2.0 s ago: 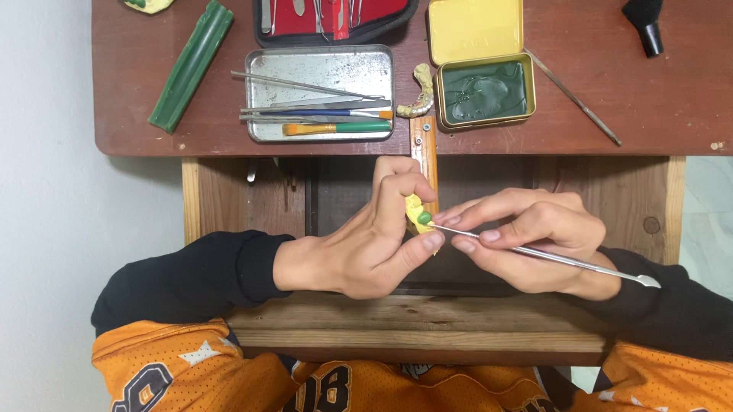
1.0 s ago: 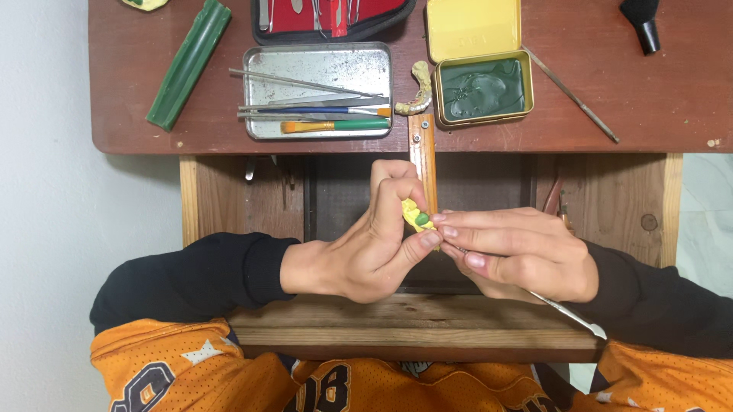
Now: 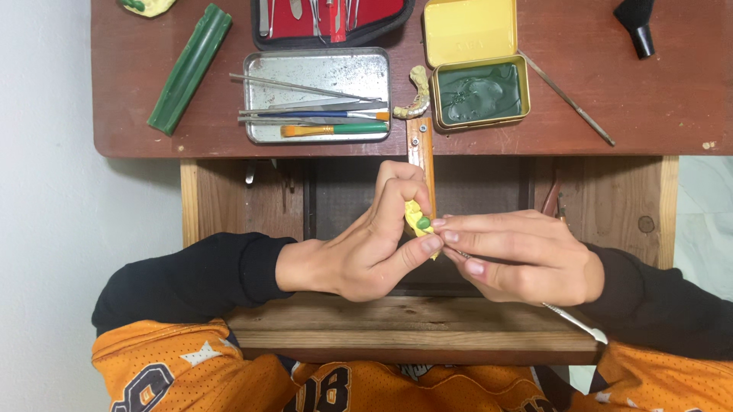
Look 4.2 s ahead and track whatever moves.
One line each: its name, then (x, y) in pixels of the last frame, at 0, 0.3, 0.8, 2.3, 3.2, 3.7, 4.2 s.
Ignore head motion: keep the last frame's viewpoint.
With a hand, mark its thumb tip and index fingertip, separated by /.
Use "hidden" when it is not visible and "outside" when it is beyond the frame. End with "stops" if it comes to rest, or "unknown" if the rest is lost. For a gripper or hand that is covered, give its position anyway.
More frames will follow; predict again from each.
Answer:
yellow dental arch model: (418, 220) (417, 219) (425, 223) (438, 235) (439, 229) (453, 233) (436, 209)
double-ended metal wax carver: (521, 290) (517, 295) (570, 248) (504, 268) (522, 238) (570, 223) (604, 232)
small green wax tooth cap: (423, 223) (423, 223) (435, 231) (438, 220) (454, 220) (468, 201) (450, 193)
left hand: (432, 235)/(428, 216) (432, 233)/(427, 214) (446, 242)/(433, 195) (436, 242)/(456, 233) (437, 219)/(445, 189) (440, 239)/(454, 187) (422, 199)/(439, 173)
right hand: (460, 263)/(470, 266) (465, 265)/(473, 270) (513, 228)/(501, 199) (441, 242)/(488, 264) (455, 225)/(514, 234) (463, 224)/(537, 207) (536, 197)/(556, 177)

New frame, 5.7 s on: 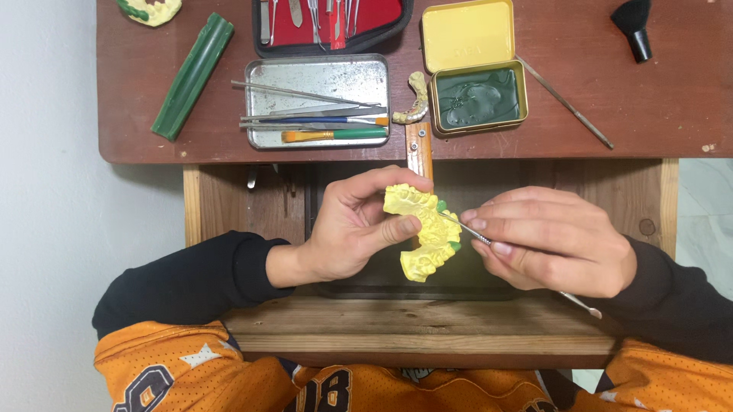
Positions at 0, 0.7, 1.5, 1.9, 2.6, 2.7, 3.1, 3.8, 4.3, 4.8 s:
yellow dental arch model: (434, 230) (434, 236) (431, 234) (432, 234) (433, 236) (433, 234) (433, 239) (435, 239) (433, 241) (448, 239)
double-ended metal wax carver: (521, 264) (533, 270) (526, 273) (532, 271) (542, 275) (540, 275) (517, 273) (558, 222) (536, 233) (524, 241)
small green wax tooth cap: (441, 206) (443, 213) (443, 214) (444, 215) (445, 216) (443, 212) (440, 210) (456, 216) (462, 219) (463, 229)
left hand: (419, 224)/(428, 189) (419, 228)/(432, 190) (419, 225)/(431, 192) (418, 223)/(433, 192) (421, 226)/(436, 191) (420, 226)/(432, 189) (419, 233)/(427, 193) (432, 228)/(444, 198) (422, 225)/(453, 223) (432, 250)/(456, 241)
right hand: (473, 245)/(491, 245) (480, 248)/(497, 251) (476, 251)/(496, 257) (480, 251)/(494, 253) (483, 250)/(505, 254) (482, 246)/(503, 252) (479, 249)/(502, 257) (472, 231)/(520, 226) (456, 230)/(524, 250) (460, 242)/(518, 254)

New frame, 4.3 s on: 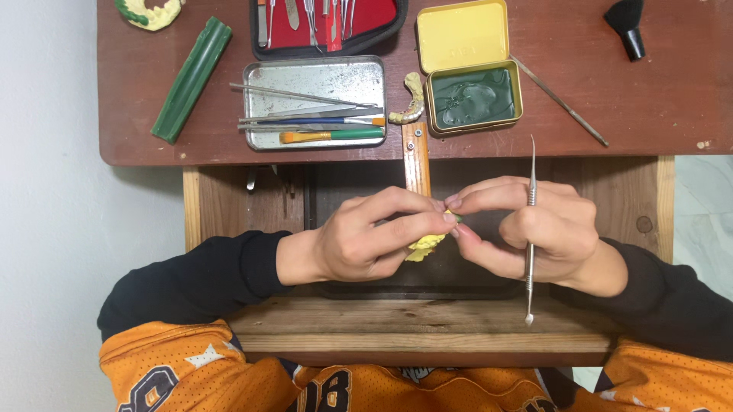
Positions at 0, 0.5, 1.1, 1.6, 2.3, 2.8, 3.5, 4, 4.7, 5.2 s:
yellow dental arch model: (429, 239) (444, 238) (446, 251) (446, 260) (447, 262) (446, 257) (448, 254) (424, 225) (564, 63) (566, 26)
double-ended metal wax carver: (531, 230) (519, 238) (521, 265) (523, 274) (523, 279) (516, 276) (528, 275) (570, 250) (643, 262) (707, 252)
small green wax tooth cap: (458, 217) (460, 228) (461, 250) (460, 258) (460, 261) hidden hidden (474, 249) (521, 251) (580, 219)
left hand: (418, 224)/(449, 222) (429, 249)/(452, 239) (435, 271)/(452, 264) (438, 281)/(454, 276) (438, 282)/(451, 277) (436, 278)/(450, 272) (439, 274)/(449, 267) (417, 223)/(432, 215) (541, 55)/(521, 40) unknown
right hand: (452, 228)/(520, 248) (456, 240)/(513, 251) (455, 263)/(503, 267) (450, 272)/(500, 276) (452, 276)/(503, 279) (454, 266)/(495, 272) (458, 267)/(507, 276) (464, 262)/(551, 262) (511, 264)/(611, 269) (560, 236)/(679, 261)

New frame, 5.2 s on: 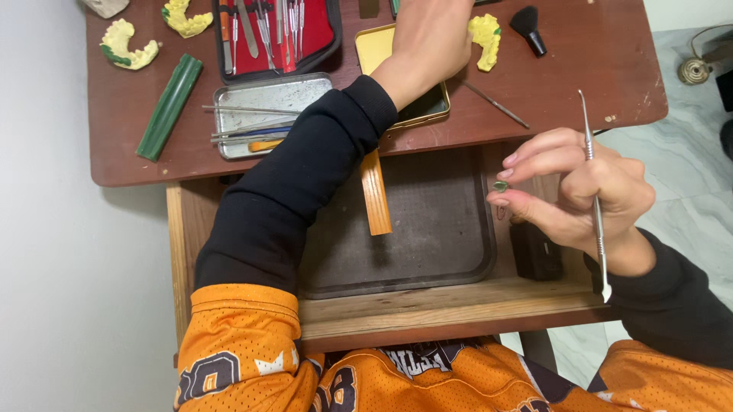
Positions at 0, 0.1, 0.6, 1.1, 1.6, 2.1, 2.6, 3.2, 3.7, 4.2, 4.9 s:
double-ended metal wax carver: (594, 197) (590, 197) (542, 199) (519, 209) (508, 213) (522, 223) (495, 231) (497, 226) (498, 230) (500, 223) (485, 250)
small green wax tooth cap: (499, 185) (492, 186) (463, 201) (432, 217) (399, 234) (383, 211) (382, 204) stops
right hand: (488, 203)/(577, 208) (483, 204)/(575, 207) (451, 216)/(515, 197) (427, 225)/(491, 209) (419, 235)/(482, 216) (484, 216)/(494, 191) (436, 225)/(453, 219) (440, 222)/(456, 214) (445, 222)/(461, 217) (459, 221)/(471, 206) (437, 246)/(448, 236)

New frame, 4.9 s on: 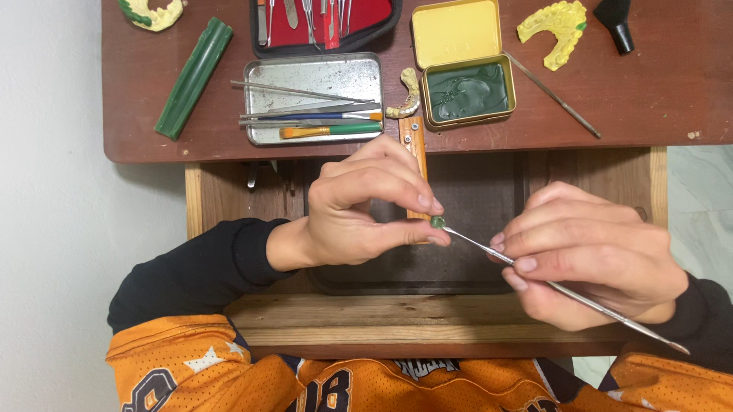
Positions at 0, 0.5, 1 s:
right hand: (501, 276)/(520, 267) (482, 268)/(501, 260) (492, 267)/(507, 256)

